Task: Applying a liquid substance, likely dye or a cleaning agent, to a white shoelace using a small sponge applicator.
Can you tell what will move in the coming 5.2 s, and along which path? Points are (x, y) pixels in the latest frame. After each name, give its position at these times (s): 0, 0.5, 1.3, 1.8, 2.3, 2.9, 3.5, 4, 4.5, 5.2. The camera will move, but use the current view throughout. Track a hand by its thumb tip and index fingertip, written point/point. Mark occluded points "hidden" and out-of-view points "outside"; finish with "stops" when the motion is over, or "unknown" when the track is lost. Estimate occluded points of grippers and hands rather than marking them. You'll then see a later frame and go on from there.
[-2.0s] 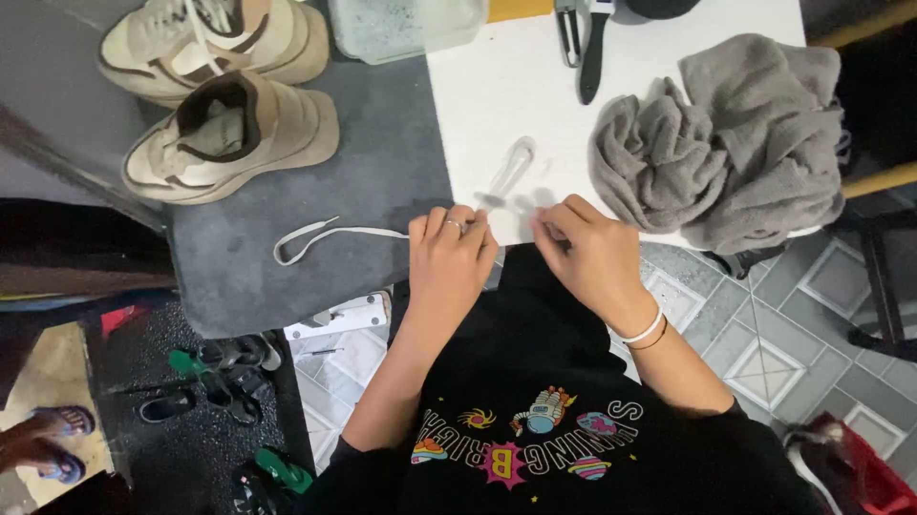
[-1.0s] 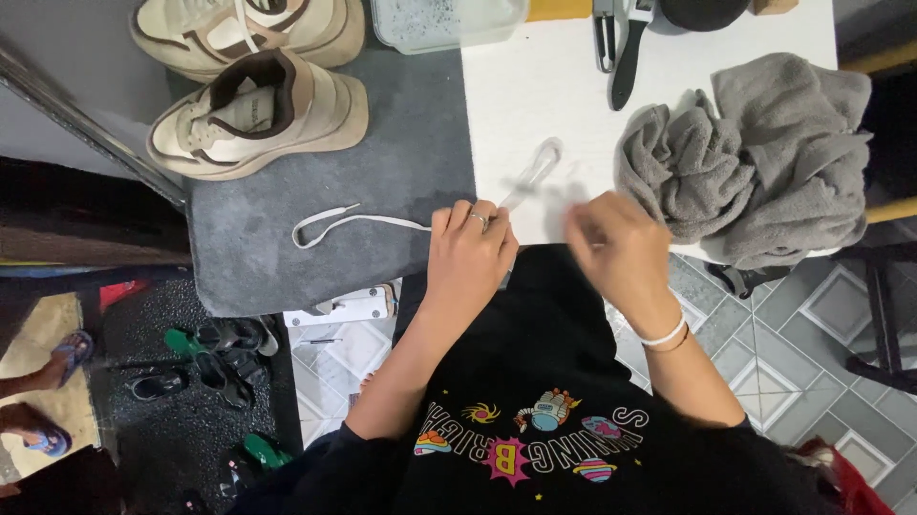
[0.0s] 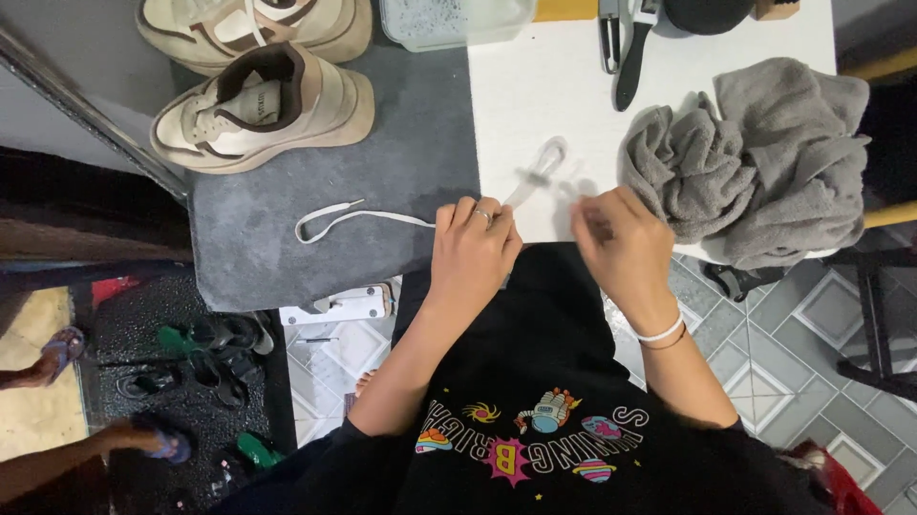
white shoelace: (517, 196) (515, 198) (516, 198) (508, 209) (503, 216) (512, 206) (517, 197) stops
white toothbrush: (576, 199) (574, 202) (562, 212) (555, 215) (573, 211) (560, 211) (593, 179) (586, 187) (580, 190) (573, 197)
left hand: (507, 219)/(509, 211) (509, 220)/(508, 213) (511, 221)/(511, 211) (498, 233)/(501, 229) (508, 230)/(495, 195) (493, 237)/(505, 219) (508, 218)/(511, 211) (511, 217)/(510, 212) (509, 215)/(505, 225) (511, 213)/(506, 228)
right hand: (577, 206)/(583, 213) (579, 207)/(583, 216) (560, 219)/(570, 223) (556, 219)/(562, 226) (577, 218)/(584, 221) (561, 215)/(568, 218) (601, 187)/(605, 195) (587, 195)/(591, 201) (585, 196)/(587, 201) (576, 207)/(580, 210)

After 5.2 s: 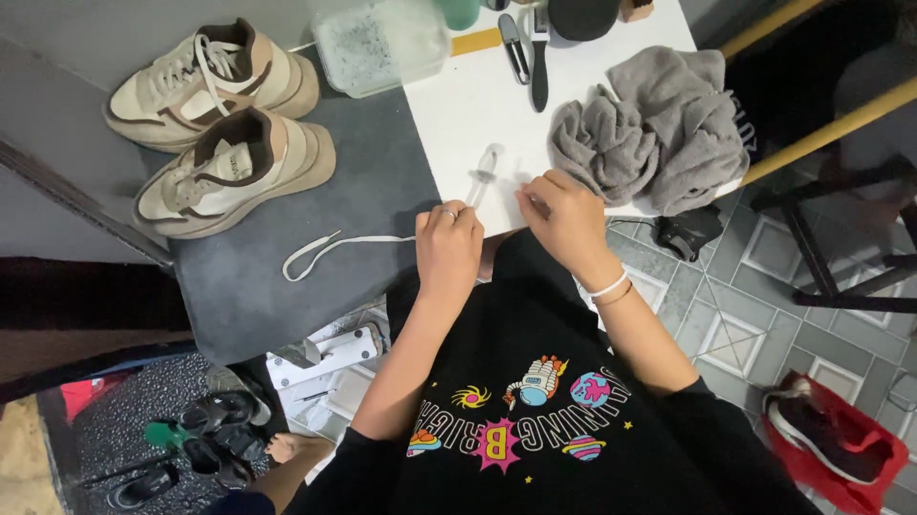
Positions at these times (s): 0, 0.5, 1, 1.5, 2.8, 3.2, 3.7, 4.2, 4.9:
white toothbrush: (520, 187) (528, 172) (527, 171) (515, 193) (523, 161) (520, 182) (523, 183) (534, 181) (520, 193)
right hand: (525, 195)/(529, 196) (533, 178)/(535, 181) (532, 176)/(535, 177) (521, 200)/(529, 199) (530, 165)/(533, 166) (524, 187)/(527, 189) (524, 187)/(529, 188) (542, 189)/(545, 190) (524, 197)/(529, 201)

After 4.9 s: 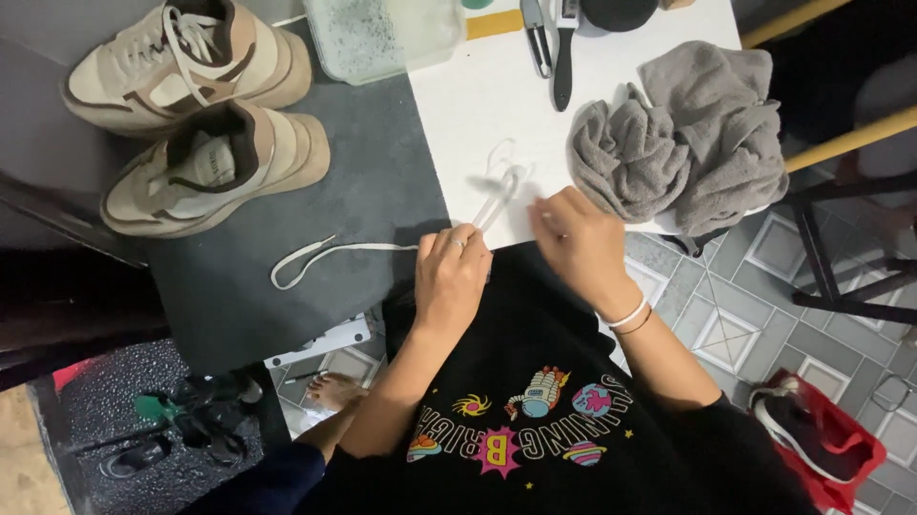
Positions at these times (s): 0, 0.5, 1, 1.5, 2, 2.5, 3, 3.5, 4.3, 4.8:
white toothbrush: (533, 205) (560, 190) (541, 194) (494, 71) (496, 67) (491, 34) (514, 32) (517, 48) (566, 193) (547, 162)
right hand: (537, 209)/(542, 214) (563, 198)/(568, 203) (543, 203)/(544, 209) (512, 88)/(500, 75) (515, 86)/(504, 68) (516, 39)/(493, 43) (540, 46)/(519, 32) (541, 67)/(524, 46) (577, 214)/(571, 192) (562, 180)/(552, 164)

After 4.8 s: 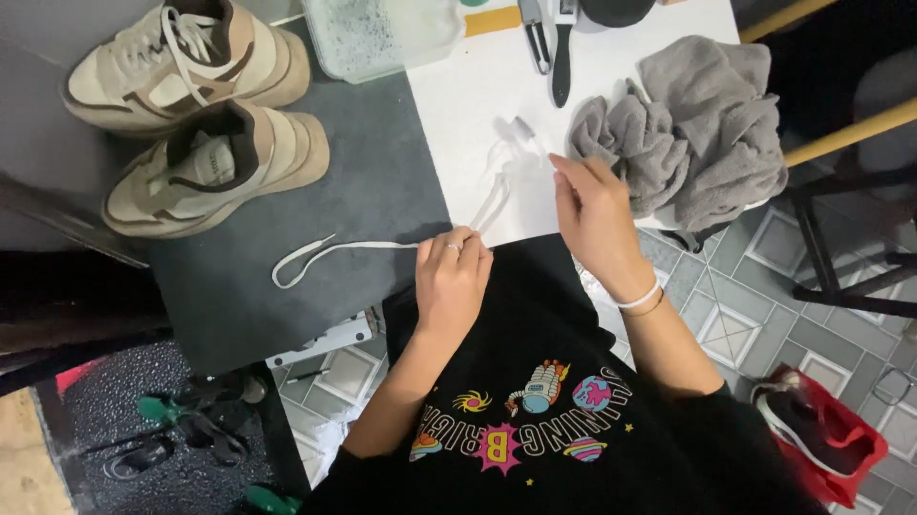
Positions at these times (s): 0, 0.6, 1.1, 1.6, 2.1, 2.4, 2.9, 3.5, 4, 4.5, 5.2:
white toothbrush: (547, 157) (552, 159) (512, 142) (454, 64) (465, 91) (453, 93) (419, 65) (433, 114) stops
crumpled gray cloth: (630, 147) (630, 147) (630, 147) (630, 147) (630, 147) (630, 147) (630, 147) (630, 147) (641, 157) (608, 181) (605, 177)
right hand: (562, 175)/(552, 160) (573, 179)/(559, 165) (534, 155)/(520, 147) (490, 100)/(474, 64) (490, 115)/(477, 83) (477, 122)/(466, 98) (452, 93)/(435, 71) (436, 122)/(438, 85) (569, 148)/(565, 139) (496, 222)/(491, 222) (503, 168)/(500, 172)

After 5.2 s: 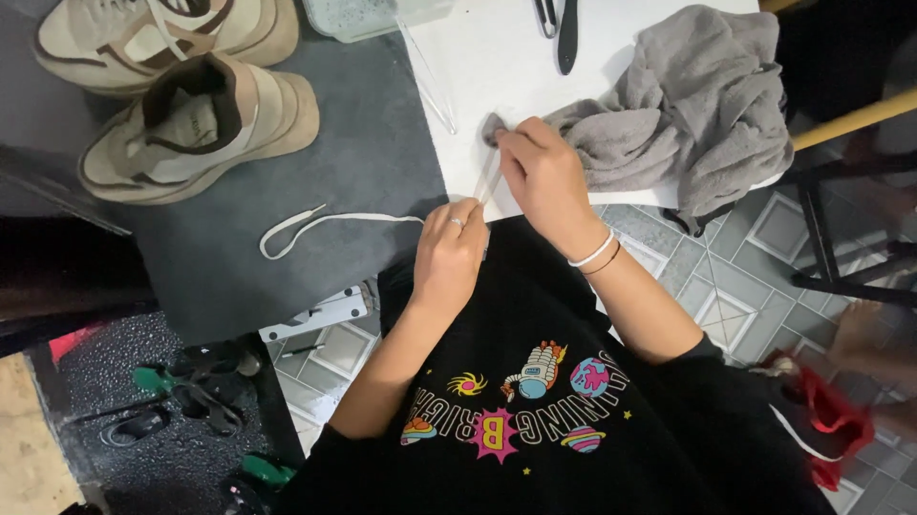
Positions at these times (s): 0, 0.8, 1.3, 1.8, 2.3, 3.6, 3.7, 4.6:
crumpled gray cloth: (613, 143) (611, 140) (617, 139) (640, 132) (631, 136) (643, 138) (641, 138) (607, 149)
left hand: (480, 218)/(481, 204) (481, 215)/(484, 208) (479, 218)/(482, 208) (475, 228)/(478, 230) (479, 227)/(481, 223) (477, 225)/(480, 219) (478, 225)/(480, 219) (477, 188)/(464, 180)
right hand: (503, 141)/(500, 146) (486, 155)/(481, 160) (494, 129)/(488, 130) (523, 88)/(509, 79) (529, 141)/(518, 141) (530, 139)/(519, 135) (533, 144)/(519, 144) (513, 178)/(532, 173)

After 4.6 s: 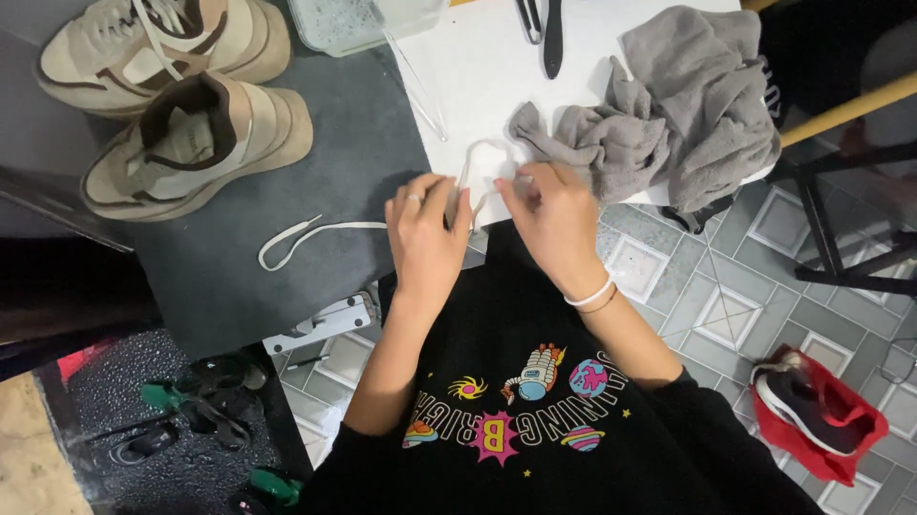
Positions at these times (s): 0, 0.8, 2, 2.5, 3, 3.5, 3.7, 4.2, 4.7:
white shoelace: (471, 193) (477, 202) (436, 193) (493, 166) (494, 166) (491, 165) (505, 150) (504, 130) (536, 108)
white toothbrush: (415, 87) (415, 87) (415, 87) (415, 87) (415, 87) (415, 87) (415, 87) (415, 87) (414, 62)
left hand: (467, 191)/(454, 184) (468, 194)/(470, 204) (304, 205)/(341, 208) (289, 242)/(300, 219) (284, 249)/(284, 228) (304, 252)/(314, 242) (329, 241)/(336, 235) (368, 225)/(354, 212) (430, 204)/(438, 189)
right hand: (503, 180)/(522, 174) (498, 200)/(490, 191) (561, 161)/(555, 173) (717, 77)/(714, 89) (716, 74)/(713, 87) (687, 80)/(682, 97) (679, 56)/(673, 63) (639, 21)/outside (421, 72)/(421, 80)

